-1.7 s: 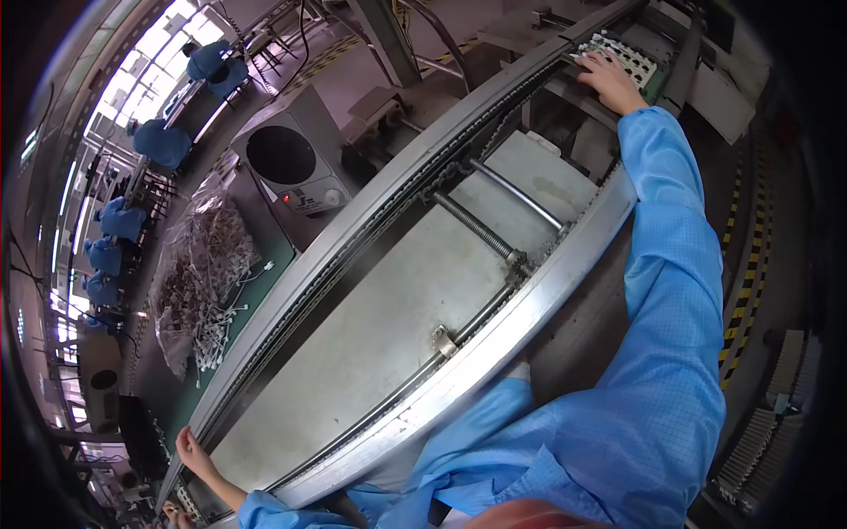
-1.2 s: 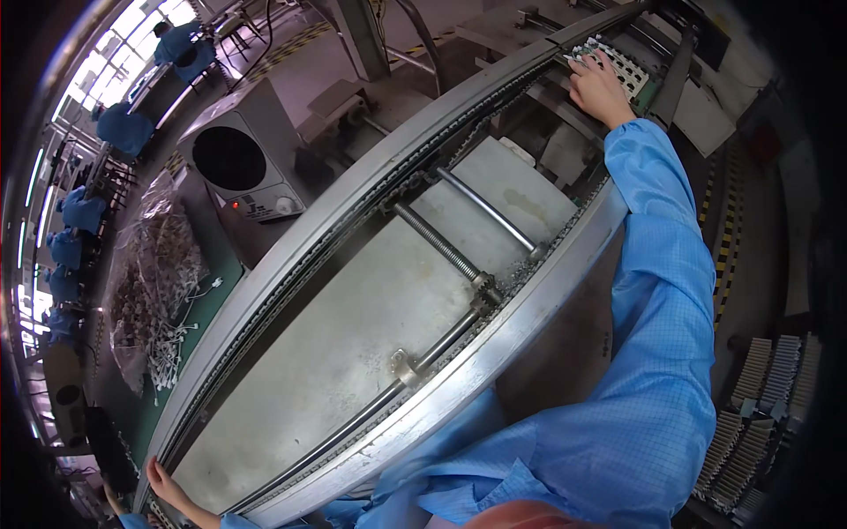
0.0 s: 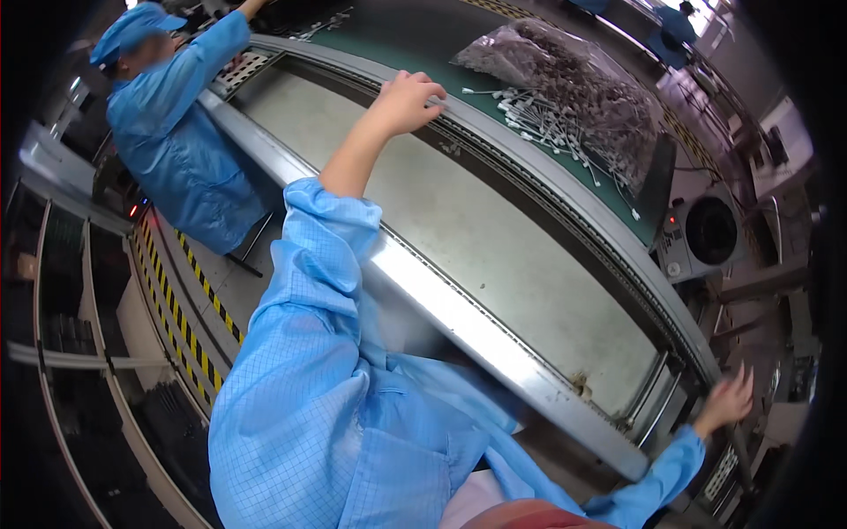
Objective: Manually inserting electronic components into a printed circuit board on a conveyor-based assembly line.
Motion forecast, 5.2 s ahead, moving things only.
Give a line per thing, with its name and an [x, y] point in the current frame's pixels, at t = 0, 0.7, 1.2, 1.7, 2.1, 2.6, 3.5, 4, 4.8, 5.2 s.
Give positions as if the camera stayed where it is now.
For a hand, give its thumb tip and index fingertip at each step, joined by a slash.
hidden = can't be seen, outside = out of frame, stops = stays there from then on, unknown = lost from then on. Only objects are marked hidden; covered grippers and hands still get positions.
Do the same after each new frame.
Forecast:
short wire with white connector: hidden hidden hidden hidden hidden hidden hidden [506, 132] [495, 107] [512, 99]
short wire with white connector: hidden hidden hidden hidden hidden hidden [591, 167] [530, 147] [541, 135] [539, 152]
left hand: [436, 111]/[437, 101] [446, 92]/[457, 77] [455, 97]/[468, 84] [445, 95]/[456, 83] unknown
right hand: [732, 380]/[745, 362] [611, 224]/[612, 202] [608, 187]/[612, 186] [655, 185]/[660, 182] [647, 197]/[647, 190] [649, 224]/[653, 219] [594, 176]/[598, 174] [530, 167]/[530, 164] [520, 150]/[517, 146] [534, 159]/[524, 160]

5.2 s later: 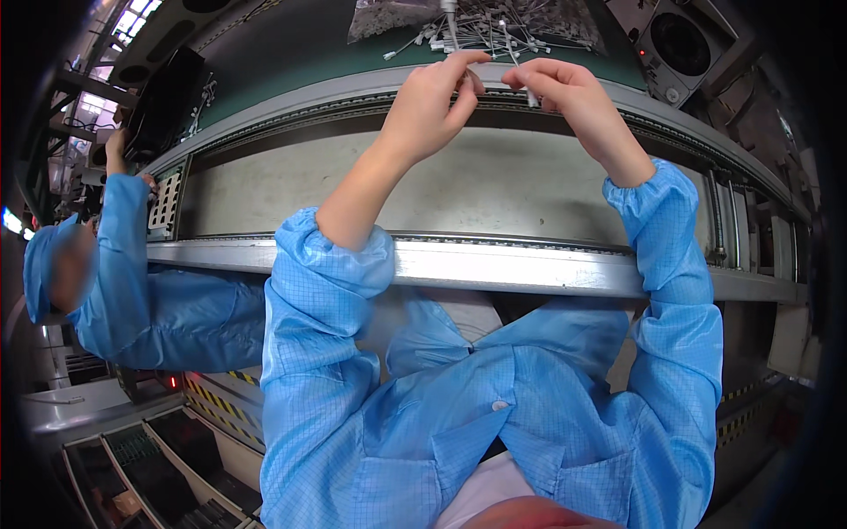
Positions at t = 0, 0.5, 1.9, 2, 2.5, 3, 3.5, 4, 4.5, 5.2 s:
short wire with white connector: [454, 32] [465, 28] [278, 28] [297, 19] [303, 28] [311, 30] [311, 30] hidden hidden hidden
short wire with white connector: [517, 66] [548, 124] [545, 114] [545, 118] [535, 117] [528, 127] [524, 129] hidden hidden [431, 347]
left hand: [473, 83]/[487, 64] [476, 83]/[475, 66] [265, 49]/[264, 47] [279, 39]/[278, 38] [283, 45]/[282, 41] [284, 46]/[284, 42] [284, 46]/[285, 41] [286, 47]/[287, 43] [341, 28]/[342, 24] [351, 38]/[350, 36]
right hand: [520, 76]/[507, 82] [554, 124]/[535, 86] [564, 77]/[544, 68] [564, 81]/[545, 75] [553, 88]/[537, 78] [541, 94]/[529, 85] [534, 100]/[524, 92] [517, 139]/[508, 127] [441, 329]/[417, 302] [497, 363]/[460, 353]

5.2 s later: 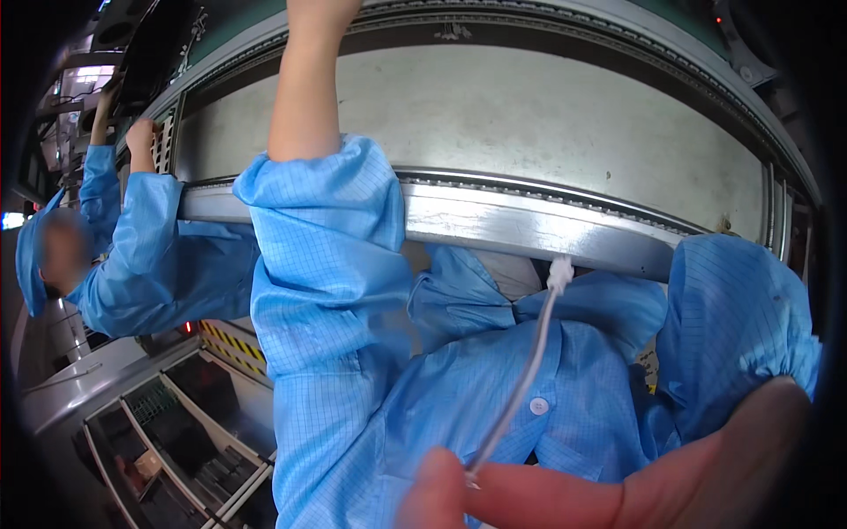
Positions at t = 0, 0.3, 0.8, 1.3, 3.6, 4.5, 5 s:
short wire with white connector: [525, 377] [657, 400] [602, 511] hidden hidden hidden hidden
left hand: outside outside outside outside [231, 528]/[155, 517] unknown
right hand: [605, 400]/[580, 408] [649, 467]/[634, 490] outside/[727, 517] unknown

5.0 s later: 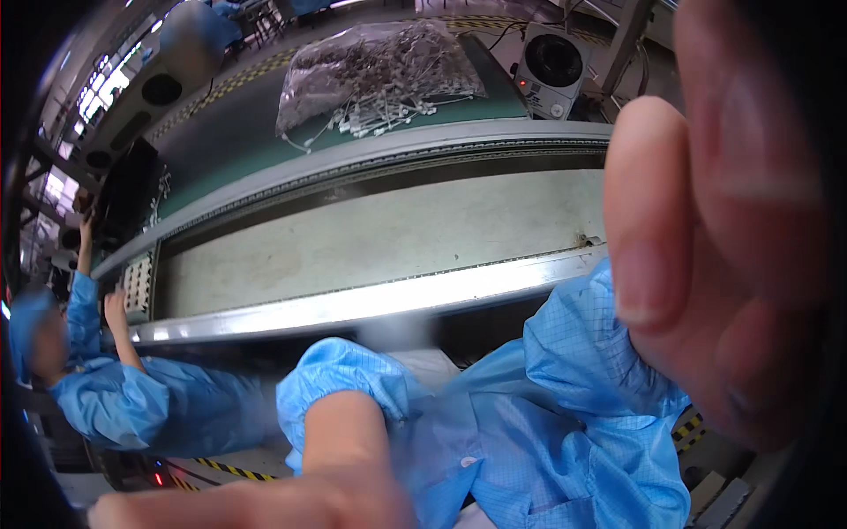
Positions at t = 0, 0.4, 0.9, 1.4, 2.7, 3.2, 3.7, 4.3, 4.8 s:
green carrier with white circuit board: [138, 287] [138, 287] [138, 287] [138, 287] [138, 287] [138, 287] [211, 250] [394, 217] [394, 217]
short wire with white connector: [294, 143] [294, 143] [294, 143] [294, 143] [294, 143] [294, 143] [294, 143] [301, 134] [306, 128]

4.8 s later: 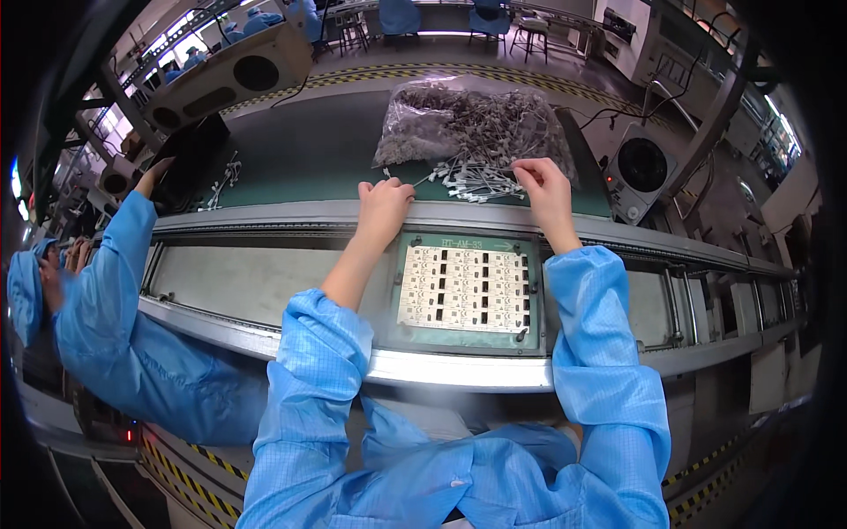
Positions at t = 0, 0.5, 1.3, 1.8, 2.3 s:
short wire with white connector: [388, 176] [374, 175] [377, 196] [380, 214] [403, 181]
short wire with white connector: [503, 168] [491, 191] [453, 223] [461, 221] [449, 223]
left hand: [408, 197]/[410, 196] [407, 192]/[406, 188] [401, 178]/[401, 174] [408, 227]/[405, 226] [407, 208]/[407, 205]
right hand: [517, 171]/[516, 165] [508, 191]/[505, 184] [462, 254]/[467, 251] [465, 254]/[469, 253] [459, 255]/[461, 253]

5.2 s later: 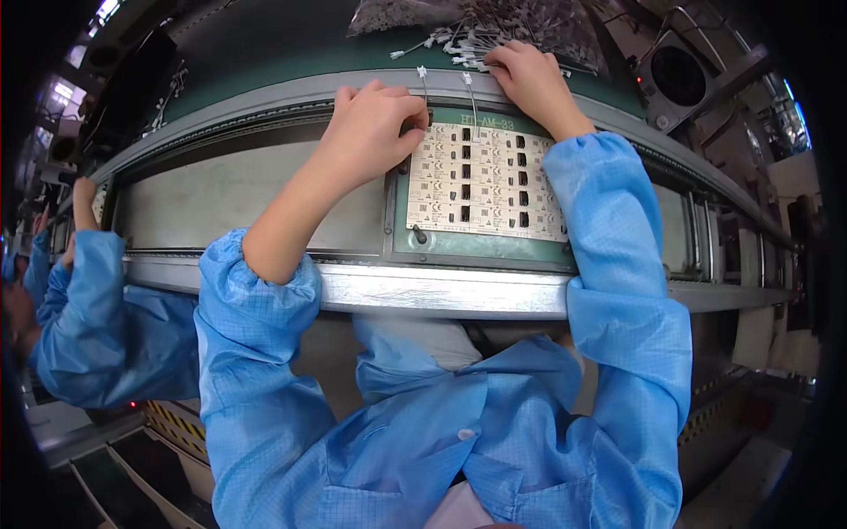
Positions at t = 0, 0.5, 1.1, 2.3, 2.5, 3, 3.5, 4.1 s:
short wire with white connector: hidden [542, 29] [583, 113] [585, 102] [583, 105] [555, 96] [540, 109] [535, 108]
short wire with white connector: hidden hidden hidden hidden [429, 27] [383, 44] [434, 98] [444, 72]
left hand: [414, 133]/[413, 129] [412, 127]/[410, 125] [411, 132]/[410, 131] [421, 40]/[419, 21] [418, 34]/[418, 15] [391, 55]/[396, 47] [439, 111]/[447, 89] [445, 117]/[438, 104]
right hand: [496, 66]/[491, 58] [551, 19]/[551, 12] [589, 88]/[590, 65] [562, 112]/[555, 94] [575, 94]/[563, 74] [553, 116]/[554, 113] [542, 151]/[541, 143] [547, 153]/[545, 148]

